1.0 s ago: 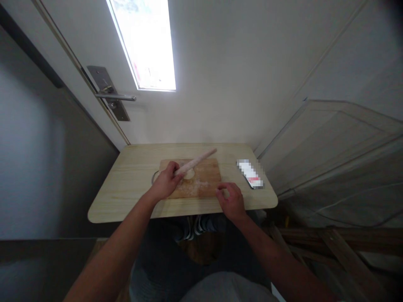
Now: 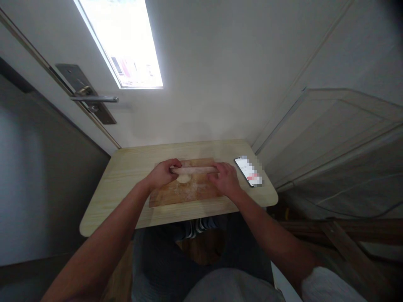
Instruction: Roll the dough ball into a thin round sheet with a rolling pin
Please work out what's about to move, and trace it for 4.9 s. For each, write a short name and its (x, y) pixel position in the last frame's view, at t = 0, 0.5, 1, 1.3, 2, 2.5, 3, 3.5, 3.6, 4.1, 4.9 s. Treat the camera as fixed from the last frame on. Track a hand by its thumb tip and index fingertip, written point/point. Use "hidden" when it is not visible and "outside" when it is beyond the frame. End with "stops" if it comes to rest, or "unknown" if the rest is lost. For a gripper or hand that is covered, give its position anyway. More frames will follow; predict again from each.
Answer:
wooden rolling pin: (195, 170) (196, 177) (198, 180) (199, 183) (200, 180) (201, 189) (200, 188) (202, 181) (201, 180) (199, 191) (195, 199)
left hand: (174, 176)/(180, 170) (180, 182)/(177, 176) (181, 161)/(180, 162) (184, 166)/(184, 164) (186, 164)/(184, 162) (185, 170)/(184, 165) (193, 172)/(191, 163) (194, 158)/(192, 158) (194, 156)/(191, 158) (191, 165)/(190, 167) (183, 176)/(181, 176)
right hand: (209, 175)/(211, 167) (212, 182)/(214, 176) (215, 186)/(217, 180) (216, 187)/(218, 181) (212, 184)/(218, 180) (212, 196)/(217, 190) (212, 197)/(219, 194) (216, 186)/(219, 185) (216, 186)/(220, 186) (209, 200)/(215, 200) (209, 213)/(214, 216)

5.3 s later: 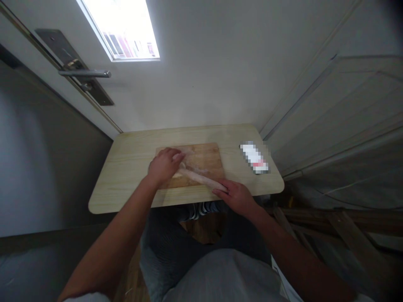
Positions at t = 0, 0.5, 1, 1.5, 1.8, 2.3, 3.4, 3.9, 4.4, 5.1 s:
wooden rolling pin: (200, 179) (206, 179) (208, 171) (206, 183) (209, 175) (208, 167) (200, 168) (214, 169) (211, 173) (211, 172)
right hand: (215, 190)/(216, 188) (220, 188)/(224, 184) (225, 179)/(229, 178) (220, 193)/(225, 193) (224, 181)/(231, 177) (223, 167)/(229, 168) (220, 166)/(231, 180) (233, 168)/(240, 185) (232, 175)/(241, 188) (227, 176)/(237, 186)

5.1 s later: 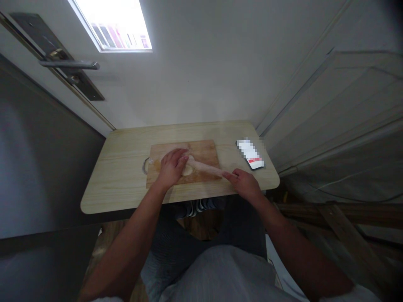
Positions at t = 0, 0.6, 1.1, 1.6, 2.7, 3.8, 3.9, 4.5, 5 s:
wooden rolling pin: (207, 169) (207, 163) (203, 174) (199, 181) (200, 178) (201, 179) (201, 177) (206, 167) (206, 165)
left hand: (186, 156)/(187, 151) (191, 149)/(194, 149) (180, 164)/(184, 159) (187, 154)/(190, 146) (182, 155)/(183, 150) (178, 167)/(177, 157) (179, 166)/(177, 156) (185, 151)/(184, 146) (187, 146)/(188, 145)
right hand: (224, 172)/(233, 183) (227, 164)/(233, 177) (218, 182)/(225, 185) (209, 196)/(214, 201) (214, 186)/(217, 189) (219, 185)/(222, 185) (220, 183)/(223, 183) (223, 165)/(227, 168) (225, 162)/(229, 169)

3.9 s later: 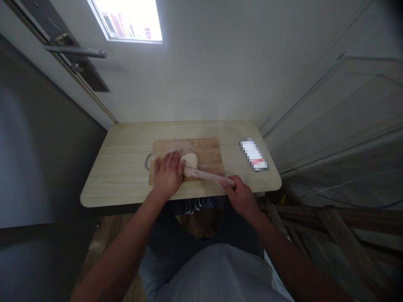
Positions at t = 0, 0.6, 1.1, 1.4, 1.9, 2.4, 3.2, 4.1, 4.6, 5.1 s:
wooden rolling pin: (205, 175) (210, 166) (209, 164) (209, 162) (210, 161) (209, 164) (206, 170) (206, 172) (210, 169) (213, 166)
left hand: (182, 163)/(180, 153) (190, 148)/(188, 143) (191, 144)/(192, 143) (193, 141)/(193, 139) (195, 140)/(196, 136) (193, 143)/(193, 141) (189, 155)/(188, 148) (192, 153)/(190, 145) (198, 145)/(196, 139) (203, 140)/(201, 138)
right hand: (224, 182)/(225, 182) (227, 165)/(230, 168) (228, 161)/(231, 169) (229, 159)/(232, 167) (230, 158)/(232, 166) (230, 166)/(230, 173) (228, 177)/(227, 178) (228, 180)/(227, 181) (231, 173)/(230, 178) (234, 165)/(234, 171)

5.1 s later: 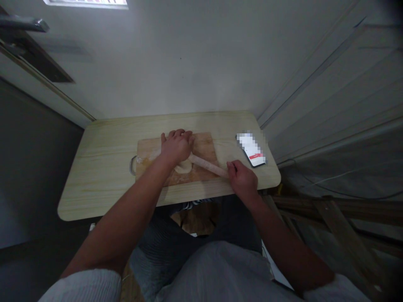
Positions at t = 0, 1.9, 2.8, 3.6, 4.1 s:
wooden rolling pin: (207, 165) (203, 172) (204, 178) (206, 173) (208, 168)
right hand: (229, 164)/(230, 169) (218, 185)/(225, 191) (215, 191)/(223, 194) (220, 182)/(229, 191) (224, 173)/(231, 185)

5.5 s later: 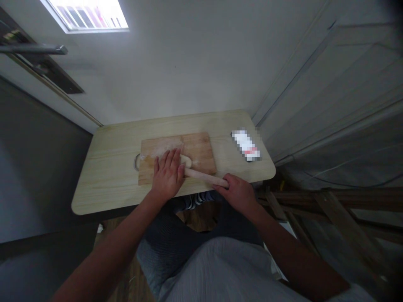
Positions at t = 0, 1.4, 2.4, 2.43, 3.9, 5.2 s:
wooden rolling pin: (201, 175) (203, 159) (201, 151) (200, 150) (195, 164) (201, 158)
pale piece of dough: (184, 163) (182, 165) (179, 161) (179, 161) (175, 162) (180, 165)
left hand: (182, 167)/(179, 150) (188, 145)/(188, 138) (173, 143)/(172, 141) (172, 147)/(170, 146) (164, 154)/(163, 154) (186, 138)/(185, 133)
right hand: (215, 186)/(224, 186) (218, 158)/(225, 159) (221, 149)/(226, 162) (221, 149)/(226, 162) (219, 160)/(226, 168) (222, 152)/(228, 157)

